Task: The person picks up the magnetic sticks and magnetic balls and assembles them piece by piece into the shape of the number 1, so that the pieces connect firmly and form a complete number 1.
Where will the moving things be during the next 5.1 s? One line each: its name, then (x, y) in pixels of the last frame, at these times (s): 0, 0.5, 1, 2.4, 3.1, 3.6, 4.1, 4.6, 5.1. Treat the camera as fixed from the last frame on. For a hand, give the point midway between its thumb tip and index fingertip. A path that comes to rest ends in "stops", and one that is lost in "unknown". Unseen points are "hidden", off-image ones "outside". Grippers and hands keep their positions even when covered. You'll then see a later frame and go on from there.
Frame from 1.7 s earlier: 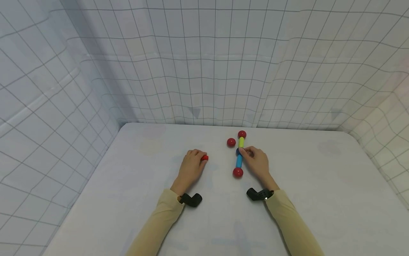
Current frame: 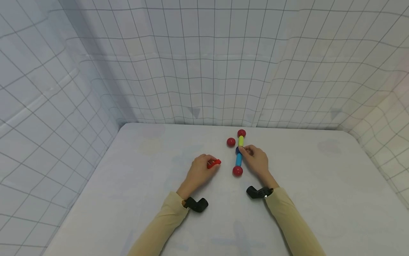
red magnetic stick: (215, 164) (221, 170) (226, 177) (230, 181) stops
left hand: (211, 163) (216, 169) (221, 174) (225, 179) stops

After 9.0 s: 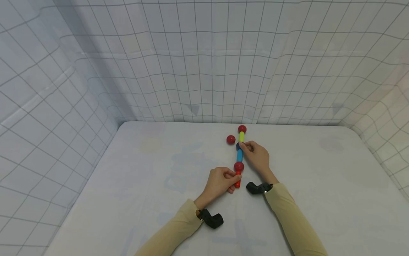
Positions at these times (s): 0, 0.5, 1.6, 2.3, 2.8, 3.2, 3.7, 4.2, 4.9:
red magnetic ball: (231, 139) (231, 139) (231, 139) (231, 139) (231, 140) (230, 140) (227, 143) (226, 148) (225, 157)
left hand: (233, 177) (233, 176) (221, 162) (223, 138) (227, 138) (227, 139) (224, 141) (222, 146) (220, 156)

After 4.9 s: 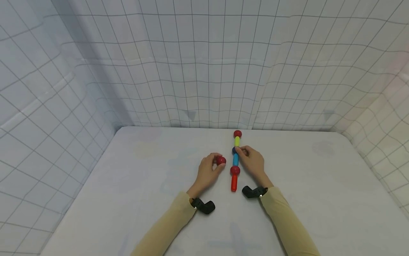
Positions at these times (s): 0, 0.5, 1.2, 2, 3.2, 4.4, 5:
red magnetic ball: (221, 161) (219, 167) (217, 165) (217, 165) (217, 165) (223, 180) (225, 187)
left hand: (217, 160) (215, 166) (212, 164) (212, 164) (212, 164) (218, 179) (220, 187)
right hand: (231, 149) (231, 149) (235, 154) (233, 175) (226, 185) stops

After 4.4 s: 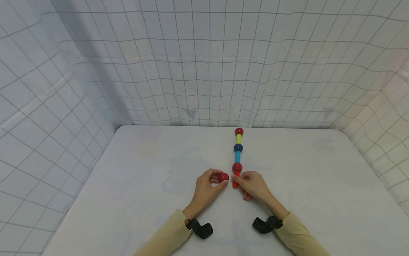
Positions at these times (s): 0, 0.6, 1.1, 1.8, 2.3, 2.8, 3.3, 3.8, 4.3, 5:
red magnetic ball: (224, 178) (226, 185) (229, 189) (232, 191) (232, 191) (233, 191) (233, 191) (234, 191) stops
left hand: (219, 177) (221, 185) (224, 189) (227, 192) (228, 193) (228, 192) (229, 192) stops

